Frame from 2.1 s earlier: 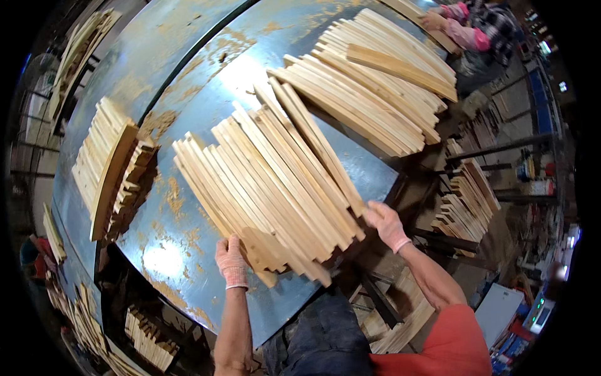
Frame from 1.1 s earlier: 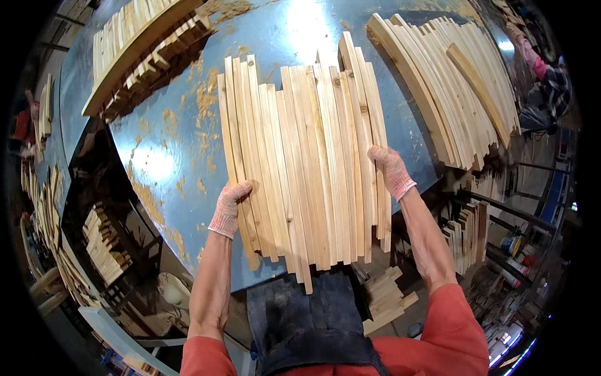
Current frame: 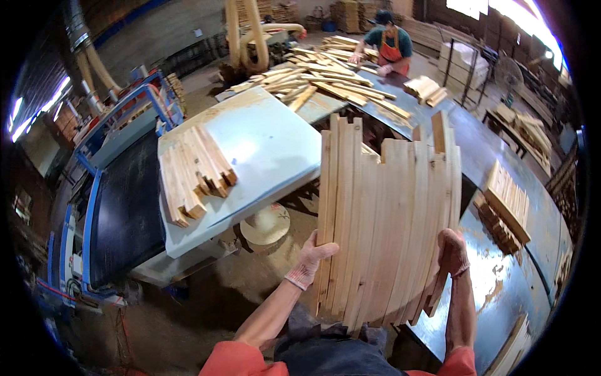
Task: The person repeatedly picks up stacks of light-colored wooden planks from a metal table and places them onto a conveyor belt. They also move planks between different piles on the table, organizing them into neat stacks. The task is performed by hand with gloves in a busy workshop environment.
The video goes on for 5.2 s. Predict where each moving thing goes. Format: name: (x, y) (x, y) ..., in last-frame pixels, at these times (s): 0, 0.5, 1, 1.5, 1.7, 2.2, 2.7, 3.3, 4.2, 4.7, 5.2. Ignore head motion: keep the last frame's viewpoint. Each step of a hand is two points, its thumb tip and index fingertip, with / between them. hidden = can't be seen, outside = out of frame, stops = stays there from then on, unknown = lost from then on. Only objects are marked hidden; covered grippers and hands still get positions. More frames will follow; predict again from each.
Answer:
bundle of pale wooden planks: (387, 221) (306, 172) (285, 140) (268, 139) (257, 134) (203, 166) (141, 206) (137, 211) hidden hidden hidden
small bundle of knotty wooden planks: (194, 172) (194, 172) (194, 172) (194, 172) (199, 169) (160, 194) (117, 228) (109, 225) hidden hidden hidden
left hand: (336, 247)/(335, 230) (268, 183)/(273, 185) (258, 141)/(248, 153) (191, 161)/(171, 155) (176, 185)/(161, 186) (137, 206)/(129, 207) (103, 234)/(95, 235) (95, 231)/(90, 233) (236, 278)/(235, 280) (270, 293)/(268, 295) (276, 324)/(273, 324)
right hand: (447, 231)/(446, 248) (348, 149)/(346, 154) (316, 118)/(317, 120) (289, 111)/(290, 114) (276, 116)/(280, 119) (221, 143)/(223, 147) (157, 184)/(157, 187) (141, 198)/(150, 197) (243, 347)/(249, 349) (195, 346)/(197, 346) (192, 357)/(189, 351)

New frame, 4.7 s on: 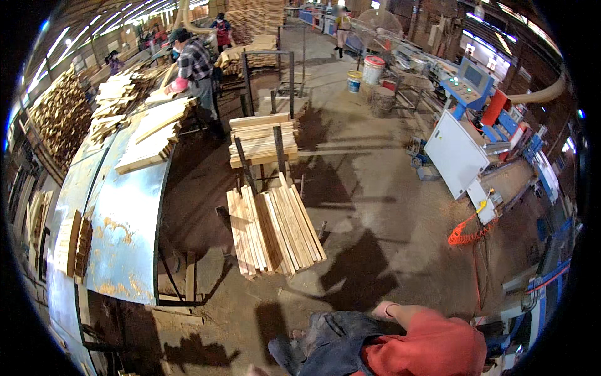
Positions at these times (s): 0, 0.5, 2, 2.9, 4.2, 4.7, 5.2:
left hand: (257, 366)/(262, 364) (270, 335)/(275, 335) (341, 163)/(341, 165) (330, 128)/(332, 132) (316, 107)/(320, 107) (306, 119)/(309, 121) (302, 112)/(304, 117)
right hand: (376, 318)/(376, 316) (382, 304)/(387, 308) (412, 191)/(411, 194) (366, 102)/(367, 103) (303, 87)/(303, 89) (298, 103)/(298, 103) (293, 98)/(293, 100)

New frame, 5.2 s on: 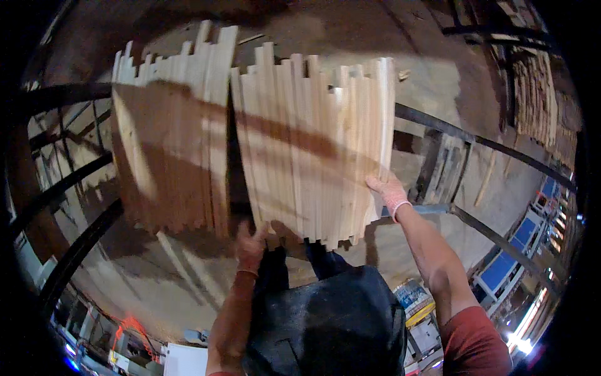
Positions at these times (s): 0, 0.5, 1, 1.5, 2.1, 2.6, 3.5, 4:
bundle of pale wooden slats: (315, 150) (312, 148) (321, 164) (366, 369) hidden hidden hidden hidden
left hand: (262, 220)/(256, 217) (247, 177)/(250, 177) (248, 216)/(245, 203) outside unknown
right hand: (368, 178)/(371, 171) (370, 155)/(363, 153) (400, 185)/(386, 181) (475, 290)/(464, 253) unknown

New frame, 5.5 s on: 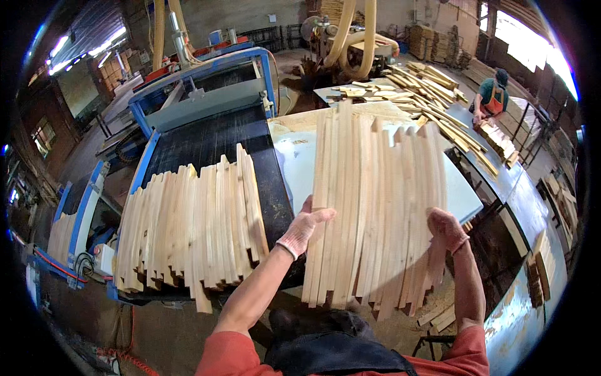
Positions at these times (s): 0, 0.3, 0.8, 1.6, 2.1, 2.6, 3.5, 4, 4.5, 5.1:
bundle of pale wooden slats: (376, 207) (356, 207) (355, 189) (366, 186) (366, 186) (366, 186) (366, 186) (366, 186) (376, 190) (358, 189)
small bunch of wooden slats: hidden hidden hidden (302, 199) (278, 202) (258, 122) stops
narrow wooden plank: hidden hidden hidden hidden hidden (316, 182) (303, 188) (313, 179) (334, 199) hidden
left hand: (333, 212)/(327, 199) (318, 207)/(310, 207) (321, 193)/(293, 193) (320, 263)/(290, 236) (291, 299)/(296, 283) (169, 278)/(168, 268) (116, 263)/(101, 256) (110, 258)/(96, 249) (247, 258)/(244, 244) (338, 221)/(314, 210)
right hand: (433, 212)/(437, 221) (399, 192)/(398, 200) (387, 163)/(397, 155) (320, 256)/(330, 235) (282, 218)/(293, 212) (328, 200)/(331, 199) (313, 207)/(315, 205) (331, 208)/(332, 194) (347, 200)/(356, 181) (395, 168)/(400, 181)

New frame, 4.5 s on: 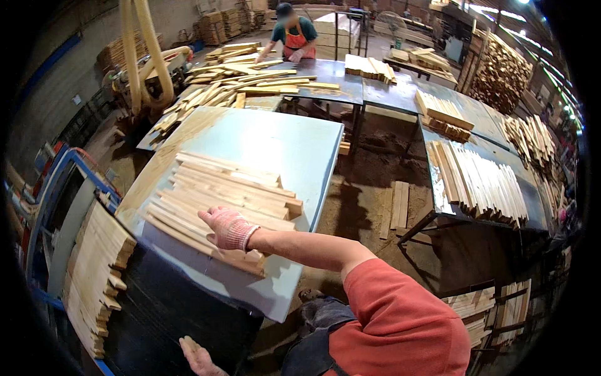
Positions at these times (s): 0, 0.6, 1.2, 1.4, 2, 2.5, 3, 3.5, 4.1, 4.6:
bundle of pale wooden slats: (230, 202) (219, 211) (223, 208) (223, 206) (201, 266) (151, 364) outside hidden hidden hidden
left hand: (197, 349)/(185, 341) (225, 256)/(201, 262) (220, 241)/(200, 251) (218, 235)/(200, 248) (195, 307)/(174, 305) outside outside (270, 329)/(279, 316) (312, 294)/(311, 300) (353, 207)/(349, 213)
right hand: (212, 235)/(205, 213) (232, 167)/(247, 172) (225, 162)/(240, 169) (227, 164)/(243, 169) (210, 231)/(221, 230) (149, 353)/(156, 346) (149, 372)/(148, 370) (329, 314)/(332, 310) (392, 317)/(391, 323) (427, 274)/(428, 275)

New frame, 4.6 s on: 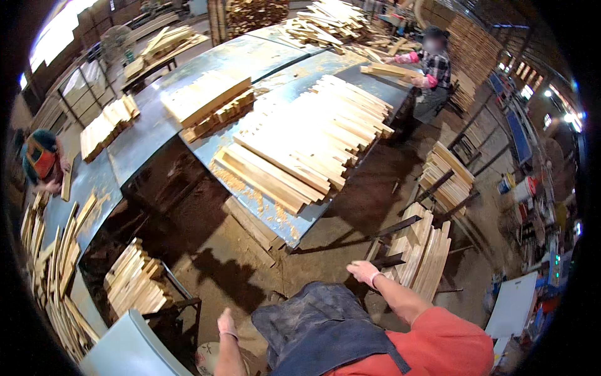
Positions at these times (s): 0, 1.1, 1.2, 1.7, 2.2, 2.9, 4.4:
bundle of pale wooden planks: (277, 164) (287, 156) (289, 155) (281, 158) (272, 150) (276, 150) (283, 143)
wooden plank with a dark knot: hidden hidden hidden hidden (272, 163) (268, 151) (334, 152)
left hand: (227, 309)/(231, 316) (276, 191)/(277, 197) (278, 191)/(278, 195) (273, 201)/(263, 203) (312, 201)/(285, 187) (308, 187)/(280, 181) (342, 168)/(331, 172)
right hand: (349, 276)/(351, 274) (356, 158)/(369, 155) (354, 155)/(367, 152) (339, 167)/(348, 164) (260, 148)/(255, 142) (248, 126)/(241, 115) (341, 218)/(336, 218)

